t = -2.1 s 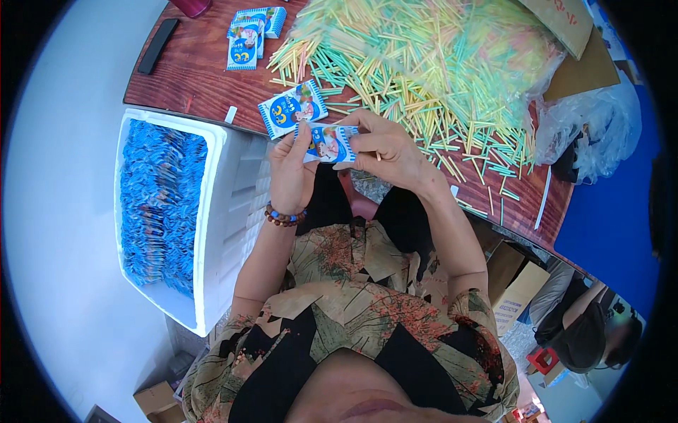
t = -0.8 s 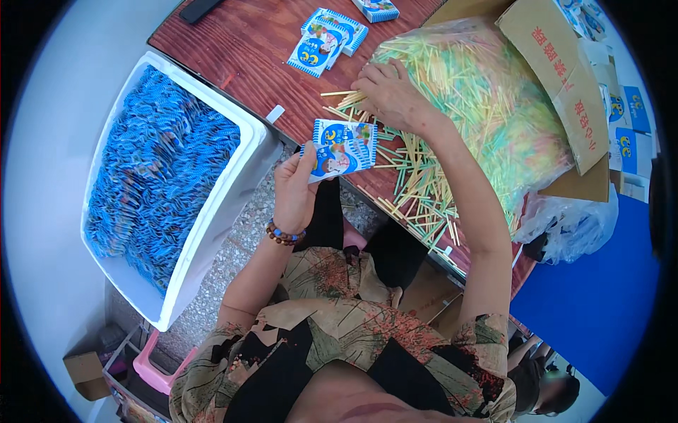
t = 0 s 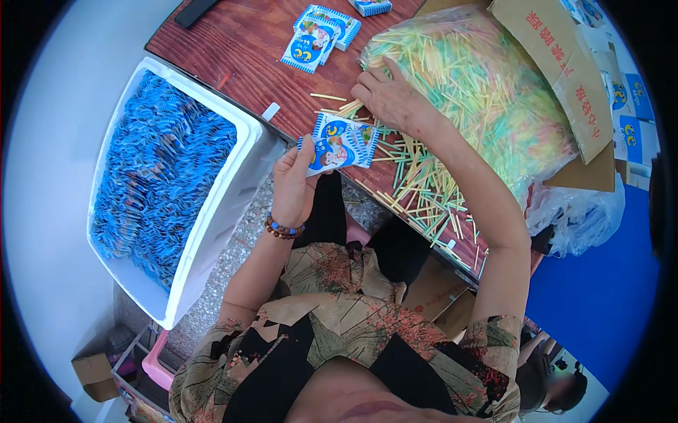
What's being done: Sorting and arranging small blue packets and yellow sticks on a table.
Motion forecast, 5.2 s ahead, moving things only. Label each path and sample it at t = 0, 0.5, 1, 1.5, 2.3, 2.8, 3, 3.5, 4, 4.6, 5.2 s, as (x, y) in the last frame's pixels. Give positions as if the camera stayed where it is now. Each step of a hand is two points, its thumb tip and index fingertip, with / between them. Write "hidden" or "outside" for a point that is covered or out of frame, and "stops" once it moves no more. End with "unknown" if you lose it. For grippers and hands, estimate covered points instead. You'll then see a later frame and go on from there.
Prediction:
small blue packet: (333, 153) (334, 150) (377, 151) (394, 149) (421, 172) (421, 173) (431, 169) (428, 151) (403, 142) (422, 158) (436, 175)
bunch of yellow and green sticks: (352, 108) (425, 100) (448, 153) (454, 163) (499, 206) (483, 196) (479, 177) (470, 165) hidden hidden hidden
few yellow sticks: hidden hidden hidden hidden hidden hidden hidden hidden hidden (456, 201) (488, 184)
left hand: (305, 140)/(322, 145) (311, 139)/(329, 147) (357, 142)/(370, 149) (374, 142)/(385, 150) (400, 154)/(413, 165) (404, 155)/(417, 167) (411, 149)/(425, 156) (410, 137)/(424, 138) (383, 134)/(396, 129) (403, 147)/(417, 146) (421, 160)/(435, 164)
right hand: (374, 99)/(363, 93) (410, 107)/(401, 101) (439, 156)/(432, 152) (469, 151)/(464, 148) (501, 195)/(498, 187) (479, 189)/(475, 181) (472, 170)/(470, 154) (499, 168)/(481, 143) (464, 192)/(467, 186) (459, 217)/(462, 216) (477, 186)/(480, 182)

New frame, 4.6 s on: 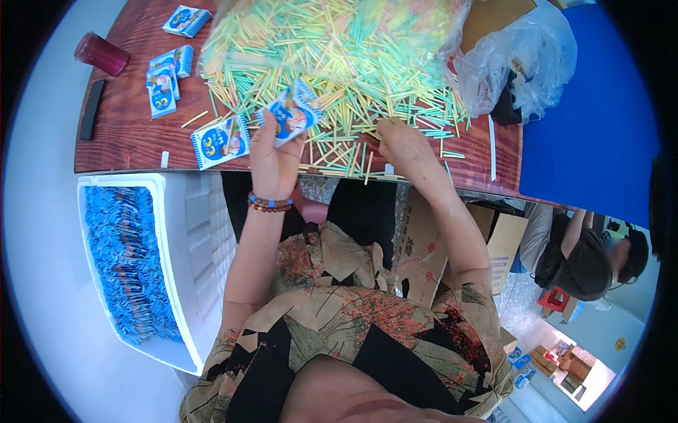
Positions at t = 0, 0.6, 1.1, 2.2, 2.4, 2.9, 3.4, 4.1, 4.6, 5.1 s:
small blue packet: (291, 112) (312, 116) (299, 112) (256, 99) (242, 102) (217, 105) (235, 109) (245, 117) (228, 123) (191, 114)
few yellow sticks: (373, 126) (356, 87) hidden hidden hidden hidden hidden hidden hidden hidden
left hand: (264, 115)/(280, 106) (286, 115)/(304, 108) (281, 110)/(298, 99) (239, 108)/(245, 96) (236, 108)/(237, 96) (202, 119)/(212, 104) (207, 118)/(216, 105) (216, 121)/(227, 111) (209, 123)/(222, 114) (184, 125)/(181, 116)
right hand: (386, 139)/(389, 136) (345, 97)/(345, 92) (316, 76)/(304, 60) (268, 97)/(264, 89) (249, 90)/(245, 84) (241, 88)/(239, 84) (298, 119)/(306, 115) (265, 62)/(261, 50) (239, 109)/(233, 105) (194, 95)/(194, 96)

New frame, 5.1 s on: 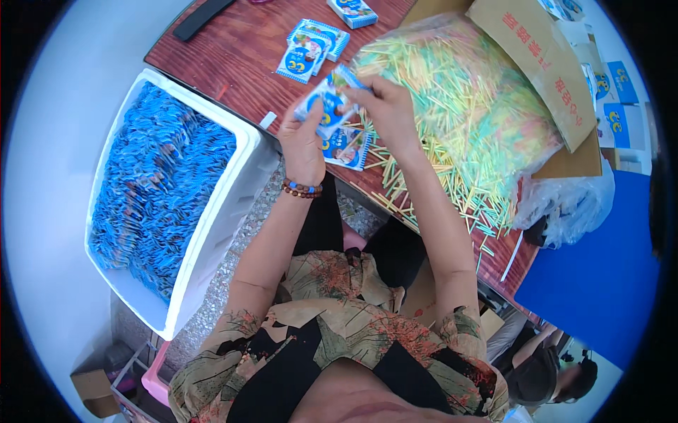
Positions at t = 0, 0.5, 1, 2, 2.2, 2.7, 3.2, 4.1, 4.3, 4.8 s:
small blue packet: (331, 100) (298, 63) stops
small blue packet: (343, 146) (343, 146) (346, 146) (317, 121) (348, 145) (363, 136) (388, 136) (401, 183) (405, 190) (418, 192)
left hand: (318, 106)/(314, 94) (305, 121)/(295, 106) (324, 142)/(313, 125) (277, 110)/(265, 105) (315, 128)/(306, 115) (319, 117)/(311, 111) (324, 114)/(321, 133) (354, 158)/(358, 153) (358, 163)/(363, 156) (355, 157)/(368, 159)
right hand: (350, 89)/(346, 89) (324, 44)/(331, 34) (347, 108)/(347, 106) (327, 141)/(326, 127) (366, 161)/(361, 146) (376, 157)/(373, 145) (368, 133)/(371, 126) (389, 175)/(389, 175) (392, 179)/(391, 182) (415, 195)/(421, 186)

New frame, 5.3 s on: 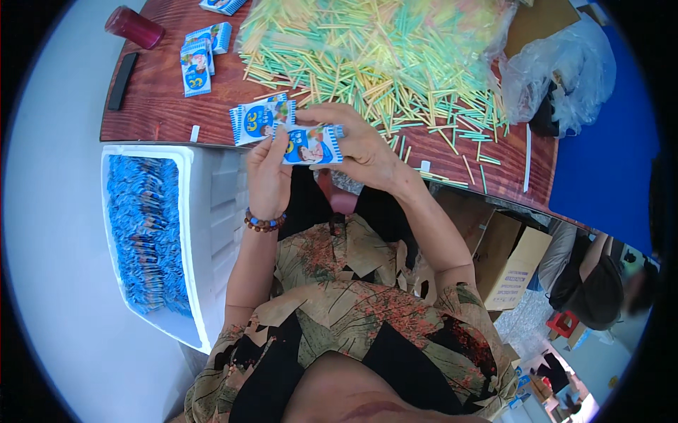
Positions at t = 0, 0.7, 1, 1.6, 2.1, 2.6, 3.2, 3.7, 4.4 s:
small blue packet: (310, 145) (280, 131) (280, 130) (280, 129) (277, 128) (272, 127) (305, 125) (313, 126) (339, 111)
bunch of yellow and green sticks: hidden (382, 88) (380, 86) (382, 85) (406, 85) (423, 89) (379, 94) (401, 95) (417, 86)
left hand: (279, 130)/(291, 127) (245, 133)/(261, 129) (246, 134)/(259, 129) (244, 133)/(259, 126) (244, 132)/(257, 127) (244, 129)/(258, 122) (272, 121)/(285, 114) (282, 122)/(294, 114) (306, 107)/(321, 107)
right hand: (319, 168)/(306, 152) (355, 115)/(380, 105) (350, 108)/(376, 100) (372, 109)/(377, 101) (398, 95)/(406, 96) (411, 86)/(408, 84) (375, 112)/(373, 103) (381, 99)/(382, 93) (421, 77)/(414, 70)

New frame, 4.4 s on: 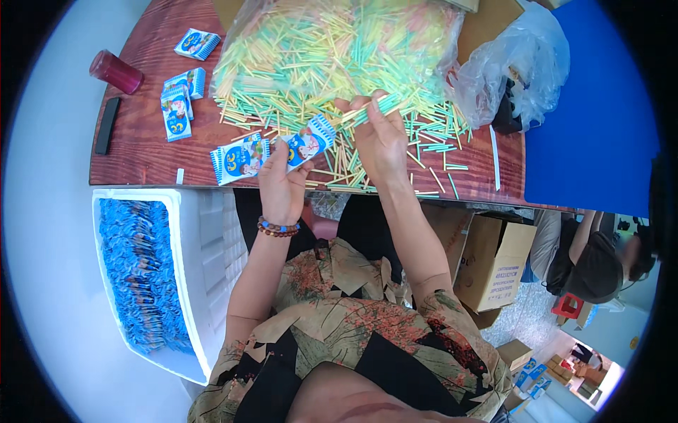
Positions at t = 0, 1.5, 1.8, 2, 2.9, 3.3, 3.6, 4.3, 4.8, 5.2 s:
small blue packet: (307, 143) (308, 127) (298, 122) (289, 122) (220, 112) (210, 128) (214, 128) (223, 131) (207, 134) (174, 121)
bunch of yellow and green sticks: (373, 110) (341, 107) hidden hidden hidden hidden hidden hidden hidden hidden
left hand: (277, 143)/(290, 142) (283, 132)/(296, 122) (279, 125)/(294, 114) (273, 121)/(290, 107) (230, 120)/(232, 106) (221, 130)/(224, 115) (227, 129)/(229, 117) (229, 136)/(228, 123) (209, 140)/(208, 131) (192, 139)/(167, 140)
right hand: (375, 102)/(369, 96) (342, 97)/(326, 74) (314, 101)/(306, 78) (313, 98)/(306, 72) (241, 103)/(238, 97) (234, 93)/(228, 95) (234, 99)/(227, 98) (256, 83)/(254, 80) (253, 97)/(256, 83) (177, 105)/(184, 95)

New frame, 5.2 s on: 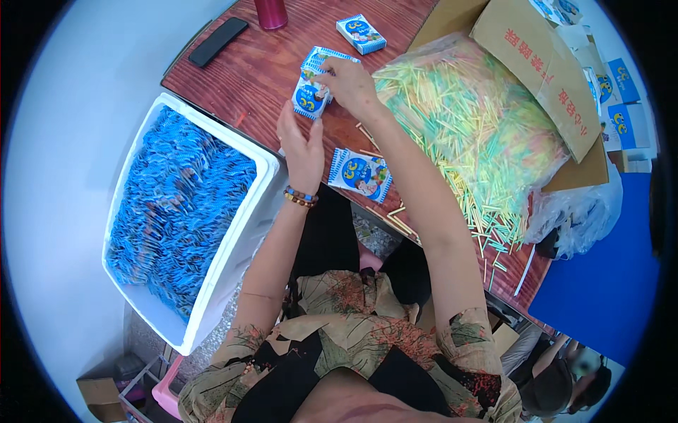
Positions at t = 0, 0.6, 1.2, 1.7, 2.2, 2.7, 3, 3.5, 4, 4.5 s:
small blue packet: (361, 174) (366, 174) (375, 162) (396, 201) (407, 213) (406, 215) (392, 205) (376, 194) (376, 194) (466, 139)
bunch of yellow and green sticks: hidden hidden hidden hidden hidden hidden hidden (434, 134) (442, 151) (441, 165)
left hand: (316, 121)/(288, 102) (345, 162)/(331, 149) (335, 153)/(332, 151) (359, 182)/(364, 174) (365, 187)/(370, 182) (367, 188)/(376, 191) (351, 184)/(363, 189) (337, 177)/(351, 178) (338, 176)/(352, 176) (429, 115)/(439, 116)
right hand: (318, 78)/(327, 72) (382, 179)/(387, 165) (386, 168)/(395, 153) (390, 195)/(388, 189) (416, 204)/(409, 201) (391, 233)/(396, 222) (420, 215)/(421, 205) (414, 162)/(422, 153) (427, 159)/(430, 152) (440, 162)/(435, 165)

